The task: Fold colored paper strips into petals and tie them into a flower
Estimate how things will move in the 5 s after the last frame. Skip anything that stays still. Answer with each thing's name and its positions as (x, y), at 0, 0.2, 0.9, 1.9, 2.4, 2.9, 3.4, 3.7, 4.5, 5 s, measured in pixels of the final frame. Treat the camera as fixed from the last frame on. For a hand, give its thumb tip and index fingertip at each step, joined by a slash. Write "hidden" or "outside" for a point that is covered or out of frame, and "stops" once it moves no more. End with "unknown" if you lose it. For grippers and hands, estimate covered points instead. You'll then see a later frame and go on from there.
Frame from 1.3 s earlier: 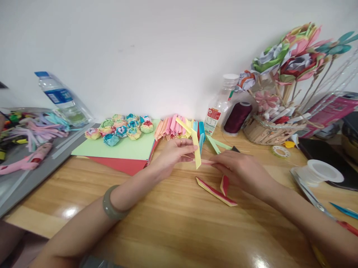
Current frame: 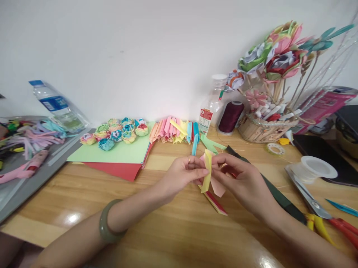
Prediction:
yellow folded paper strip: (208, 171) (207, 172) (198, 169) (206, 165) (202, 153) (201, 153) (204, 161) (206, 166) (210, 172) (202, 162)
peach folded paper strip: (216, 183) (218, 188) (202, 162) (221, 151) (226, 152) (219, 165) (217, 166) (218, 169) (215, 176) (205, 163)
left hand: (213, 171)/(208, 171) (213, 173)/(212, 172) (210, 174)/(211, 166) (201, 164)/(194, 163) (196, 157)/(196, 156) (200, 159)/(201, 159) (208, 168)/(211, 169) (210, 168)/(212, 171) (212, 173)/(217, 175) (206, 165)/(211, 167)
right hand: (211, 169)/(210, 171) (214, 170)/(206, 167) (214, 173)/(201, 162) (224, 155)/(215, 148) (225, 154)/(214, 151) (215, 162)/(206, 161) (214, 165)/(212, 162) (216, 165)/(214, 167) (212, 169)/(208, 168) (214, 168)/(207, 163)

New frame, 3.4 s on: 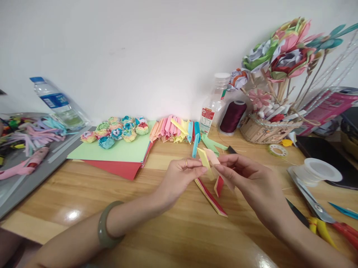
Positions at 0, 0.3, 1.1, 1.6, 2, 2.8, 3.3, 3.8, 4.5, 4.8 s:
yellow folded paper strip: (205, 161) (207, 167) (210, 173) (203, 162) (188, 147) (198, 158) (203, 165) stops
peach folded paper strip: (218, 167) (220, 170) (216, 177) (206, 163) (191, 150) (202, 160) (206, 166) stops
pink folded paper strip: (204, 159) (204, 159) (204, 159) (204, 159) (195, 168) (221, 164) (206, 160) (203, 158) (207, 163) (207, 163)
left hand: (209, 168)/(212, 169) (211, 169)/(213, 171) (213, 174)/(218, 176) (207, 165)/(212, 167) (193, 150)/(195, 151) (204, 162)/(207, 161) (208, 167)/(212, 166) (207, 167)/(211, 167) (206, 166)/(207, 167) (205, 167)/(207, 167)
right hand: (216, 165)/(213, 163) (217, 165)/(215, 167) (213, 169)/(209, 169) (216, 169)/(208, 163) (207, 167)/(196, 163) (217, 160)/(215, 162) (214, 163)/(206, 157) (212, 169)/(200, 163) (260, 177)/(259, 182) (247, 180)/(246, 185)

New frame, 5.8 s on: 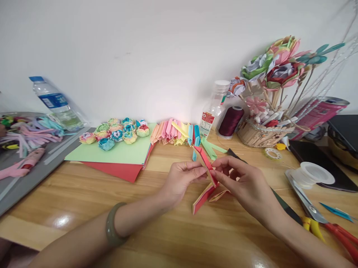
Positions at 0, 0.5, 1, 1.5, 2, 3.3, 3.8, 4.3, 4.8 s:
yellow folded paper strip: (204, 166) (203, 164) (199, 165) (201, 166) (201, 166) (211, 173) (200, 161) (201, 167) (204, 169)
red folded paper strip: (208, 165) (205, 162) (197, 161) (201, 163) (203, 162) hidden (205, 173) (203, 175) (207, 178)
left hand: (209, 169)/(212, 167) (207, 167)/(208, 166) (208, 169)/(207, 164) (206, 168)/(210, 164) (204, 165)/(202, 161) (216, 177)/(210, 174) (202, 163)/(198, 160) (201, 164)/(198, 155) (202, 167)/(203, 158)
right hand: (212, 170)/(211, 170) (214, 177)/(208, 164) (217, 173)/(207, 166) (215, 171)/(207, 168) (219, 172)/(207, 163) (218, 182)/(212, 173) (202, 197)/(200, 160) (213, 181)/(209, 162) (214, 180)/(207, 173)

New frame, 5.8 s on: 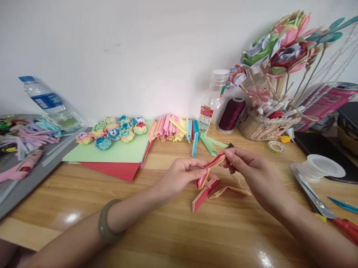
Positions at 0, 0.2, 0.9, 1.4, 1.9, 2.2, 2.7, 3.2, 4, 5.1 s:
yellow folded paper strip: (210, 170) (210, 174) (207, 164) (204, 161) (207, 163) (208, 161) (201, 153) (197, 154) (203, 156) (199, 161)
red folded paper strip: (208, 167) (207, 174) (209, 166) (205, 165) (211, 169) (210, 170) (214, 160) (211, 165) (212, 164) hidden
left hand: (209, 170)/(216, 167) (211, 174)/(220, 172) (210, 172)/(210, 166) (206, 164)/(207, 167) (208, 171)/(206, 165) (208, 167)/(210, 168) (199, 160)/(199, 160) (202, 161)/(203, 157) (205, 164)/(207, 161) (201, 165)/(197, 154)
right hand: (222, 153)/(219, 163) (222, 153)/(220, 163) (216, 158)/(210, 155) (216, 157)/(213, 149) (215, 168)/(208, 171) (215, 163)/(211, 157) (221, 154)/(216, 147) (219, 155)/(221, 159) (215, 159)/(218, 154) (213, 162)/(213, 165)

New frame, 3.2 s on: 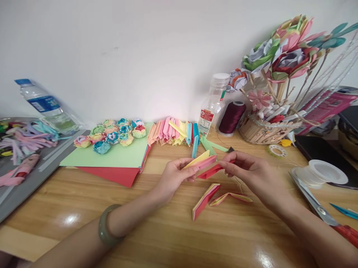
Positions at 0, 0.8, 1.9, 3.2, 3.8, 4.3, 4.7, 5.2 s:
yellow folded paper strip: (197, 159) (203, 161) (199, 167) (196, 168) (204, 169) (190, 157) (189, 156) (215, 163)
peach folded paper strip: (201, 164) (207, 164) hidden hidden (209, 171) (217, 171) (216, 168) (208, 185)
pink folded paper strip: (205, 163) (207, 164) hidden (198, 180) stops
left hand: (202, 168)/(203, 162) (205, 171)/(207, 167) (202, 171)/(197, 159) (199, 165)/(194, 166) (206, 173)/(204, 176) (191, 161)/(188, 158) (188, 157)/(188, 157) (200, 167)/(201, 165)
right hand: (219, 161)/(221, 166) (215, 165)/(218, 159) (213, 169)/(213, 171) (206, 179)/(203, 179) (219, 160)/(217, 165) (223, 154)/(223, 157) (220, 159)/(220, 150) (214, 165)/(213, 175)

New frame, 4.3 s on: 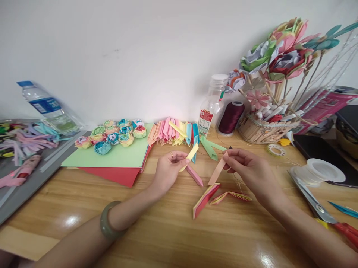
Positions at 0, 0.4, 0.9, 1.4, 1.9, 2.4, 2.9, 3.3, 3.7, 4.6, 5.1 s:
yellow folded paper strip: (190, 156) (189, 156) (214, 163) (213, 167) (213, 170) (209, 171) (214, 170) (218, 164) (226, 157) stops
peach folded paper strip: (217, 170) (216, 167) (208, 184) stops
pink folded paper strip: (194, 174) (194, 174) (197, 179) (197, 169) (197, 172) (200, 178) (204, 168) stops
pink and yellow nested paper strips: hidden hidden hidden hidden (202, 199) (202, 199) (202, 199) (211, 190) (202, 195) (212, 202) (212, 202)
left hand: (191, 160)/(188, 158) (188, 157)/(188, 157) (200, 166)/(201, 165) (195, 174)/(198, 176) (195, 172)/(194, 170) (201, 174)/(196, 171) (194, 170)/(194, 173) (205, 191)/(201, 188) (201, 192)/(198, 195) (200, 180)/(206, 180) (200, 181)/(206, 183)
right hand: (223, 154)/(223, 156) (220, 159)/(219, 150) (214, 165)/(213, 174) (214, 166)/(214, 175) (212, 167)/(213, 178) (209, 169)/(207, 177) (212, 166)/(213, 175) (216, 161)/(217, 168) (225, 153)/(224, 162) stops

